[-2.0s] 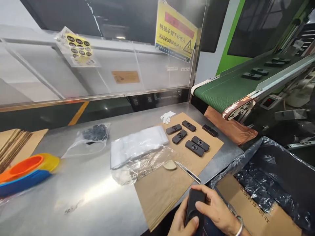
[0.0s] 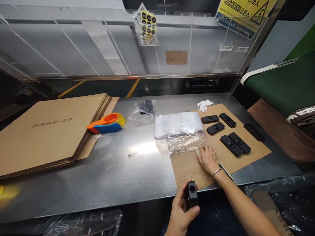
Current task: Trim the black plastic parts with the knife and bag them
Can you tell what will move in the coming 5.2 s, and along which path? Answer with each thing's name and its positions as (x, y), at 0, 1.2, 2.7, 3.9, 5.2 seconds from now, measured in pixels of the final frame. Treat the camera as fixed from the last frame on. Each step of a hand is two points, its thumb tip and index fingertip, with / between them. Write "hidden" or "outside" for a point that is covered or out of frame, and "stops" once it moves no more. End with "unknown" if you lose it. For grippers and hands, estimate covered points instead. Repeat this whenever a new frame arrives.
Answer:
black plastic housing: (192, 195) (188, 204) (198, 193) (195, 209) (194, 200)
beige wedge-shaped scraper: (199, 153) (205, 173) (202, 164) stops
left hand: (196, 207)/(190, 182) (181, 181)/(184, 173) (187, 188)/(191, 181) (186, 183)/(198, 180) (172, 186)/(183, 185)
right hand: (198, 155)/(199, 151) (207, 176)/(205, 168) (203, 204)/(196, 197) (207, 209)/(199, 200) (210, 214)/(209, 185)

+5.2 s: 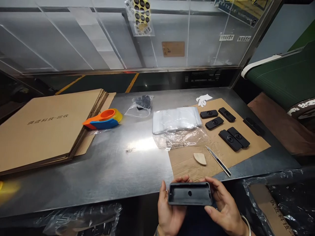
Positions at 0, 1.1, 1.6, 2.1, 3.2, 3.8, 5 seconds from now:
black plastic housing: (190, 194) (198, 213) (190, 202) (173, 180) hidden (161, 184) (153, 198)
metal utility knife: (219, 161) (219, 161) (216, 159) (213, 184) (194, 219) (191, 219) (190, 212)
left hand: (169, 180)/(179, 179) (191, 194)/(209, 232) (182, 181)/(200, 181) (162, 171)/(175, 162) unknown
right hand: (206, 208)/(206, 179) (211, 202)/(209, 195) (215, 162)/(213, 162) (208, 175)/(209, 183) (190, 216)/(197, 235) (188, 216)/(193, 234) (196, 217)/(189, 202)

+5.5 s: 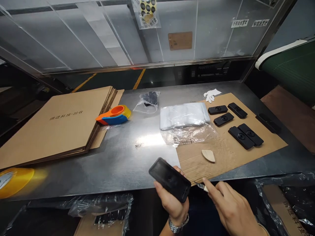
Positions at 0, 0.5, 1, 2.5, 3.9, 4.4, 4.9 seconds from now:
black plastic housing: (170, 180) (175, 180) (176, 182) (189, 176) (209, 203) (208, 201) (204, 193)
metal utility knife: (211, 192) (211, 200) (211, 200) (221, 196) (233, 169) (225, 173) (226, 198)
left hand: (155, 182)/(167, 164) (162, 178)/(172, 161) (162, 181)/(177, 167) (178, 166)/(195, 171) (200, 179)/(216, 196) (200, 185)/(205, 185) (196, 176)/(208, 183)
right hand: (216, 195)/(204, 180) (214, 203)/(206, 188) (214, 203)/(206, 189) (212, 202)/(213, 208) (217, 169)/(217, 174) (212, 170)/(217, 182) (213, 210)/(208, 184)

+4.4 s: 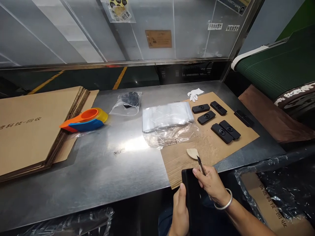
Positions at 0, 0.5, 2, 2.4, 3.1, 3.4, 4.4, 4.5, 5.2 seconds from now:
black plastic housing: (191, 199) (186, 192) (192, 197) (193, 197) (193, 198) (193, 198) (184, 160) (180, 157) (180, 157)
metal utility knife: (203, 170) (203, 195) (205, 189) (205, 190) (205, 188) (204, 188) (209, 150) stops
left hand: (182, 185)/(189, 183) (178, 176)/(191, 181) (190, 189)/(183, 175) (190, 190)/(184, 174) (192, 193)/(187, 177) (192, 193)/(187, 177) (182, 147)/(176, 144) (178, 144)/(175, 143) (169, 130)/(175, 126)
right hand: (194, 168)/(199, 179) (195, 207)/(191, 183) (202, 191)/(199, 190) (202, 192)/(200, 189) (202, 189)/(199, 190) (201, 188)/(199, 187) (186, 144)/(184, 146) (181, 137)/(178, 138) (176, 122)/(178, 123)

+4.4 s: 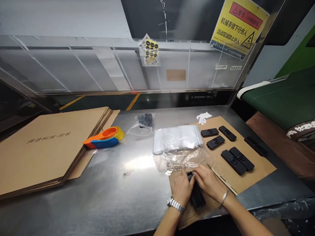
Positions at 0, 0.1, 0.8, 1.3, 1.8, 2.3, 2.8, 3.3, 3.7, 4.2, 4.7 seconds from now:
black plastic housing: (196, 194) (193, 189) (193, 189) (193, 189) (193, 189) (193, 189) (195, 191) (196, 208) (194, 200) (181, 199) (169, 201)
small clear plastic bag: hidden hidden (177, 148) (178, 148) (182, 151) (183, 158) (179, 169) (181, 171) (183, 175) (184, 188) (177, 192)
left hand: (192, 175)/(185, 171) (188, 172)/(184, 170) (179, 155)/(184, 150) (182, 151)/(183, 146) (184, 155)/(184, 148) (185, 162)/(187, 164) (172, 178)/(174, 173) (180, 180)/(183, 177) (188, 196)/(193, 189) (173, 198)/(170, 192) (163, 197)/(171, 197)
right hand: (196, 172)/(193, 174) (191, 164)/(188, 164) (185, 146)/(187, 147) (186, 148)/(188, 150) (194, 148)/(196, 152) (194, 159)/(196, 163) (200, 195)/(202, 194) (202, 207)/(205, 219) (202, 203)/(199, 200) (194, 186)/(191, 191) (174, 212)/(172, 221)

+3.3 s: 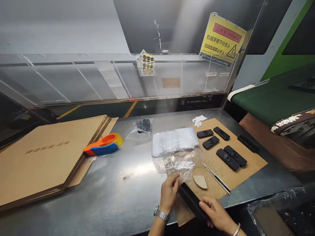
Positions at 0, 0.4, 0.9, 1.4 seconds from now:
black plastic housing: (193, 202) (191, 194) (179, 193) (168, 195)
small clear plastic bag: (179, 169) (181, 173) (182, 185) (176, 188)
left hand: (178, 178)/(181, 176) (186, 192)/(191, 185) (172, 195)/(169, 190) (163, 194)/(170, 193)
right hand: (199, 201)/(203, 213) (199, 198)/(197, 196) (191, 181)/(189, 187) (173, 205)/(172, 214)

